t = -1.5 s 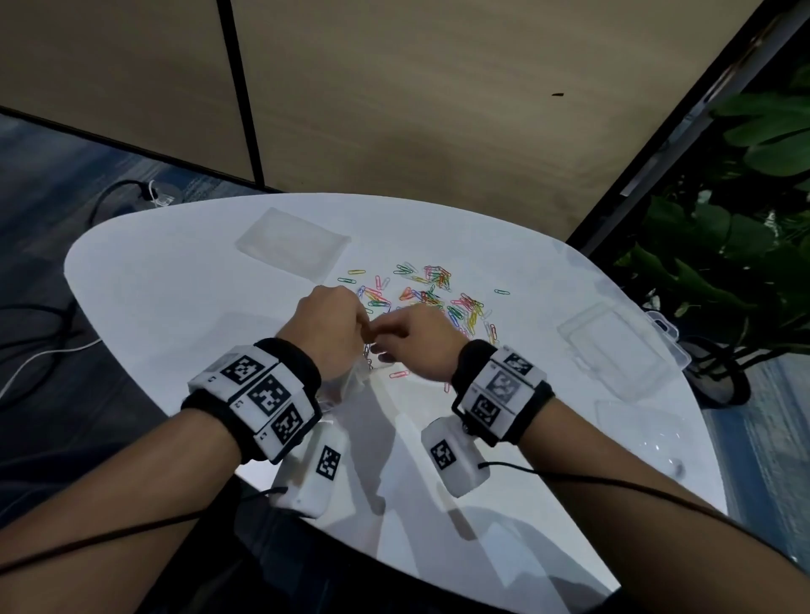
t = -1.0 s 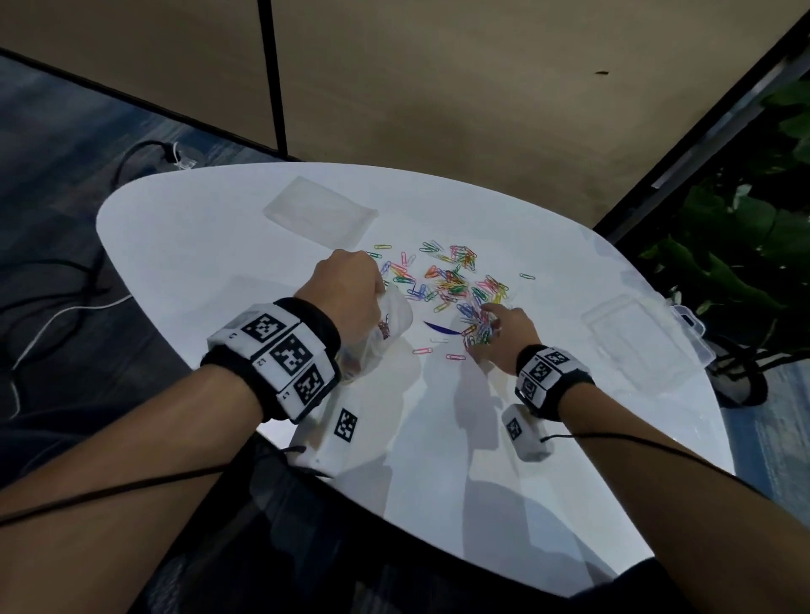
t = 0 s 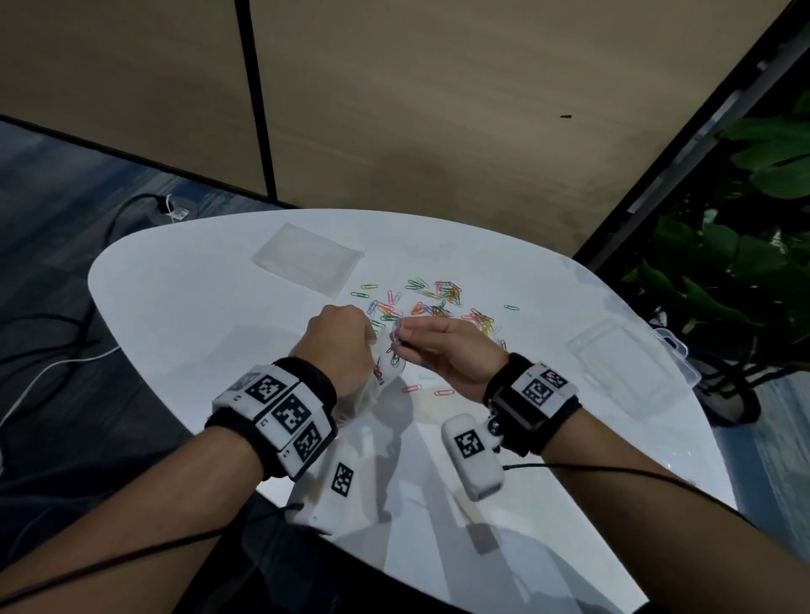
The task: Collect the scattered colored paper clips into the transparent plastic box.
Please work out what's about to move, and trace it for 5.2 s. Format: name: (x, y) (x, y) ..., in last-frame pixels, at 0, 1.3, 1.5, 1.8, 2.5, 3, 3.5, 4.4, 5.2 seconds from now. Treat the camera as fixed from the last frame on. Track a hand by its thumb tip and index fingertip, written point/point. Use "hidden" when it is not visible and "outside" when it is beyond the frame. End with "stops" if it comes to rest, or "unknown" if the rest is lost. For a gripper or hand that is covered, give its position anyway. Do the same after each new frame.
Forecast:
small clear plastic bag: (377, 371) (348, 373) (349, 373) (351, 372) (364, 385) (365, 364) (363, 367) (352, 395) (338, 383)
left hand: (362, 337)/(376, 335) (332, 334)/(353, 334) (332, 333)/(354, 333) (334, 337)/(349, 336) (363, 335)/(377, 343) (349, 335)/(365, 325) (349, 337)/(366, 326) (358, 339)/(375, 335) (320, 343)/(338, 346)
right hand: (405, 335)/(397, 327) (449, 333)/(438, 331) (458, 334)/(454, 335) (443, 311)/(442, 308) (392, 352)/(379, 367) (491, 352)/(495, 333) (470, 368)/(461, 374) (382, 360)/(370, 353) (440, 376)/(459, 339)

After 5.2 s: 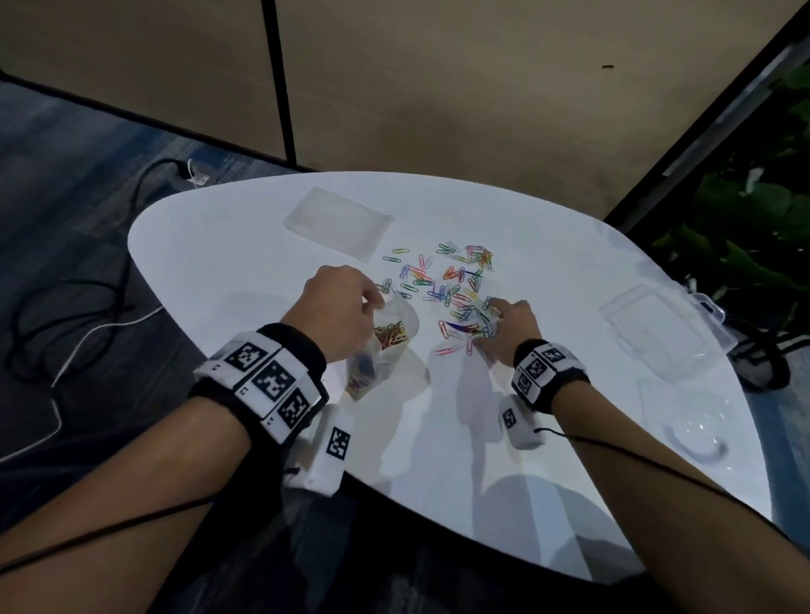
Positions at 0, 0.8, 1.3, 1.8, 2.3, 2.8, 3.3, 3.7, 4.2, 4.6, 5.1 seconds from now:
small clear plastic bag: (383, 343) (395, 343) (381, 361) (393, 340) (393, 338) (389, 336) (353, 319) (321, 305) (334, 310) (343, 311) (338, 334)
bunch of colored paper clips: (452, 291) (452, 291) (452, 291) (452, 291) (452, 291) (452, 291) (452, 291) (407, 285) (444, 285) (424, 285) (424, 285)
left hand: (366, 303)/(382, 307) (382, 304)/(398, 304) (385, 297)/(401, 299) (378, 292)/(396, 286) (385, 292)/(399, 293) (378, 286)/(390, 284) (332, 275)/(348, 276) (301, 263)/(320, 263) (321, 269)/(335, 269) (331, 274)/(345, 272) (341, 277)/(356, 278)
right hand: (475, 339)/(492, 302) (467, 293)/(461, 296) (411, 322)/(395, 333) (467, 257)/(480, 239) (453, 275)/(454, 273) (422, 282)/(413, 279) (428, 256)/(406, 253) (402, 254)/(404, 238) (405, 313)/(403, 317) (407, 267)/(403, 260) (359, 301)/(357, 294)

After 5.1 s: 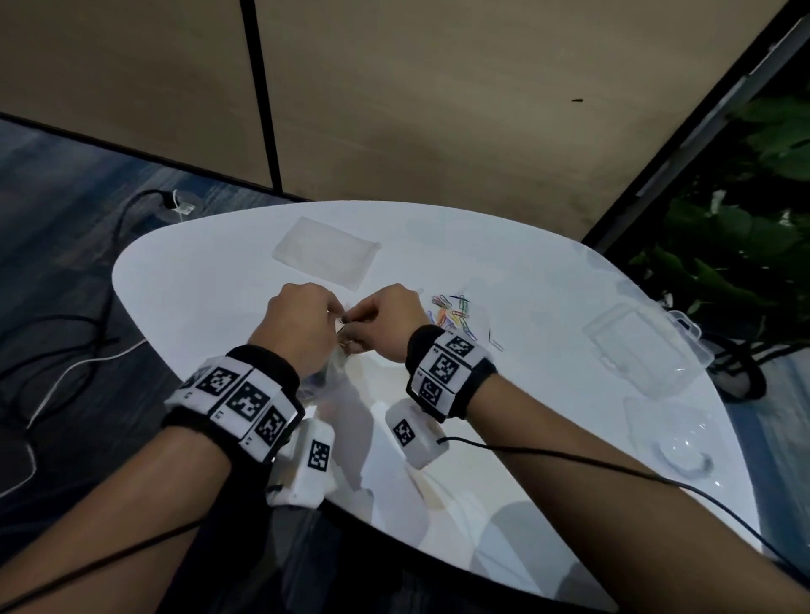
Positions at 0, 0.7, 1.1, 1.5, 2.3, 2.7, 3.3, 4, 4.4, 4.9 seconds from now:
small clear plastic bag: (329, 368) (326, 354) (329, 355) (335, 355) (348, 374) (355, 356) (348, 358) (354, 350) (349, 365) (345, 354)
bunch of colored paper clips: (452, 315) (452, 315) (452, 315) (439, 327) (439, 335) (439, 335) (431, 337) (420, 329) stops
left hand: (331, 311)/(346, 312) (311, 311)/(328, 311) (314, 315)/(331, 317) (321, 319)/(338, 320) (350, 326)/(364, 325) (334, 322)/(352, 318) (332, 322)/(350, 322) (331, 323)/(350, 321) (345, 323)/(356, 317) (323, 316)/(341, 312)
right hand: (349, 334)/(346, 326) (400, 294)/(370, 297) (405, 372)/(390, 348) (442, 348)/(437, 351) (373, 360)/(370, 351) (451, 335)/(448, 318) (433, 367)/(452, 340) (436, 331)/(436, 332) (367, 352)/(356, 339) (462, 304)/(455, 300)

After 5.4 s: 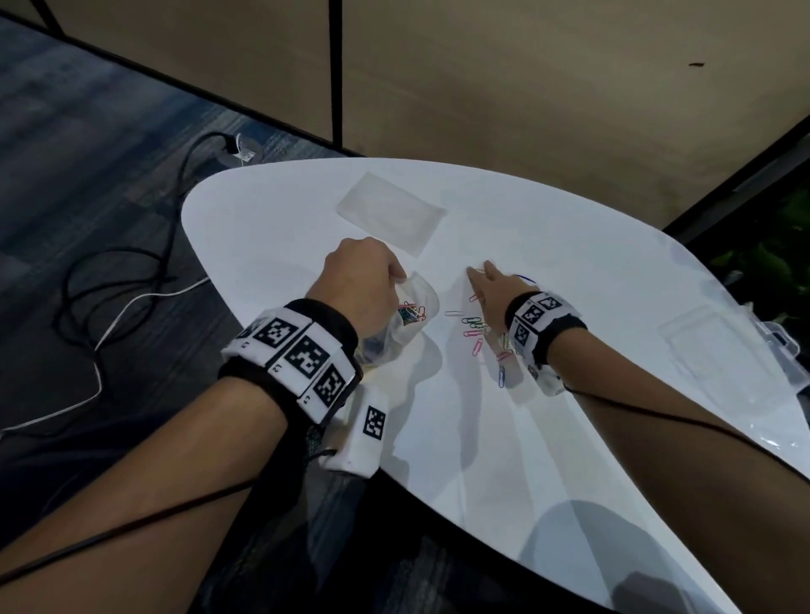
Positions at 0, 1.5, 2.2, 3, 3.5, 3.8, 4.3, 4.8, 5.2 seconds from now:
small clear plastic bag: (402, 318) (414, 314) (406, 316) (424, 319) (423, 328) (423, 319) (417, 318) (421, 321) (428, 323)
bunch of colored paper clips: (483, 323) (490, 324) (495, 323) (499, 340) (499, 340) (499, 340) (492, 354) (485, 367) (505, 370)
left hand: (385, 275)/(403, 273) (392, 274)/(410, 270) (385, 272)/(406, 268) (405, 283)/(423, 280) (417, 285)/(431, 283) (403, 287)/(420, 283) (395, 281)/(414, 280) (402, 286)/(418, 284) (411, 290)/(428, 288)
right hand: (488, 312)/(472, 269) (481, 259)/(464, 257) (476, 351)/(464, 322) (479, 300)/(477, 291) (456, 302)/(429, 298) (525, 329)/(546, 317) (475, 361)/(462, 323) (494, 355)/(493, 359) (511, 309)/(510, 304)

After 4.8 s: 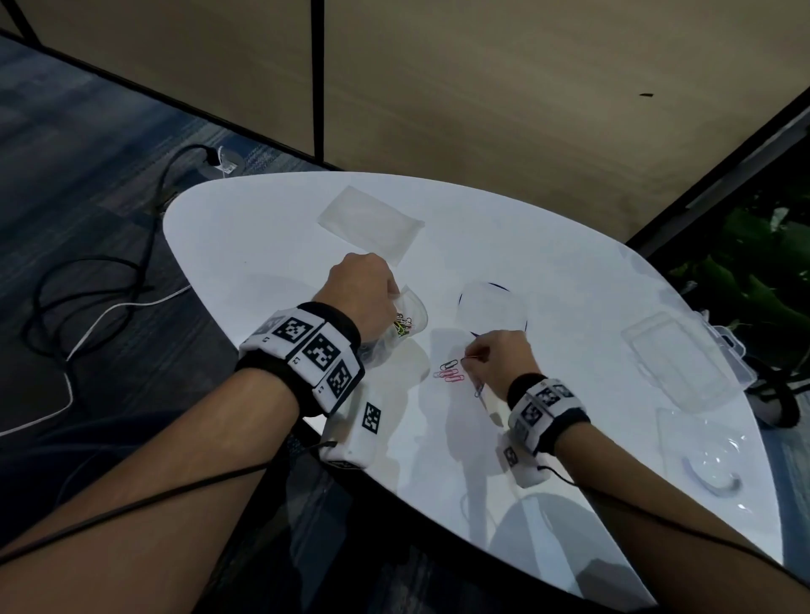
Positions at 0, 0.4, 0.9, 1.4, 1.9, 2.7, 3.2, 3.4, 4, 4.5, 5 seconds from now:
small clear plastic bag: (399, 324) (406, 327) (410, 329) (418, 335) (430, 349) (440, 350) (429, 343) (424, 342) (436, 344) (433, 345) (425, 350)
bunch of colored paper clips: (461, 370) (479, 371) (479, 371) (456, 364) (457, 393) (468, 400) (468, 400) (468, 400) (458, 395) (475, 402) (475, 402)
left hand: (381, 291)/(396, 289) (389, 295)/(405, 294) (395, 294)/(409, 293) (404, 304)/(416, 305) (414, 320)/(426, 320) (438, 309)/(450, 312) (417, 299)/(430, 300) (410, 300)/(425, 300) (422, 307)/(433, 304) stops
right hand: (470, 359)/(469, 363) (484, 313)/(484, 309) (463, 305)/(451, 297) (467, 404)/(444, 356) (479, 404)/(473, 398) (460, 329)/(456, 325) (486, 375)/(447, 343) (488, 397)/(457, 363) (480, 425)/(460, 400) (481, 389)/(480, 386) (442, 318)/(439, 319)

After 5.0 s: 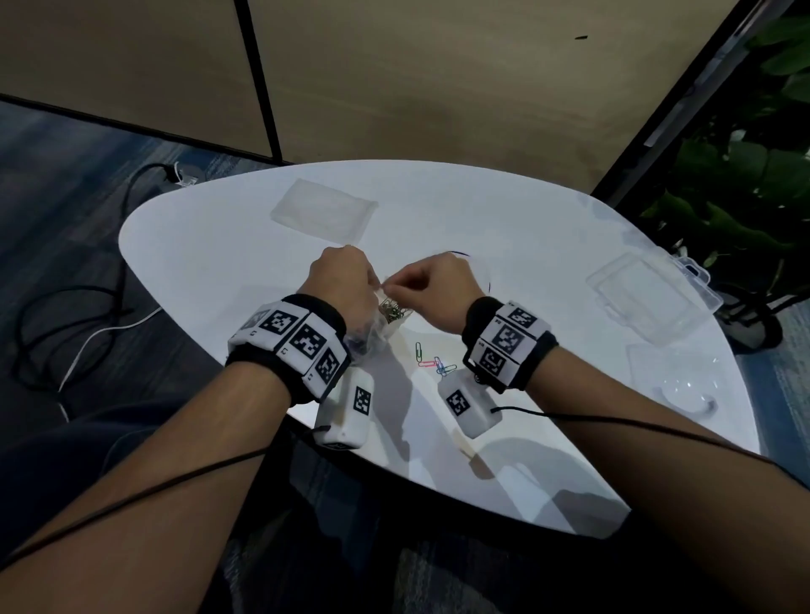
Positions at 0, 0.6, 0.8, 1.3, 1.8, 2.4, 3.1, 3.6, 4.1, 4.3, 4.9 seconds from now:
small clear plastic bag: (377, 322) (378, 317) (377, 318) (379, 318) (383, 320) (394, 321) (393, 320) (383, 332) (413, 334) (412, 336) (405, 327)
bunch of colored paper clips: (433, 362) (425, 359) (432, 362) hidden hidden (401, 317) (397, 318) (398, 321) (415, 349) (414, 349) (409, 342)
left hand: (364, 285)/(379, 281) (351, 288)/(368, 287) (349, 292)/(368, 289) (353, 292)/(369, 290) (359, 293)/(374, 291) (376, 286)/(389, 284) (373, 286)/(389, 285) (383, 287)/(398, 293) (386, 292)/(408, 288) (398, 302)/(400, 306) (371, 284)/(370, 299)
right hand: (388, 288)/(386, 290) (447, 381)/(424, 369) (445, 377)/(443, 378) (445, 376)/(443, 381) (466, 341)/(469, 344) (419, 300)/(420, 294) (455, 346)/(448, 343) (409, 316)/(414, 311) (407, 295)/(416, 300) (400, 296)/(409, 289) (448, 291)/(448, 291)

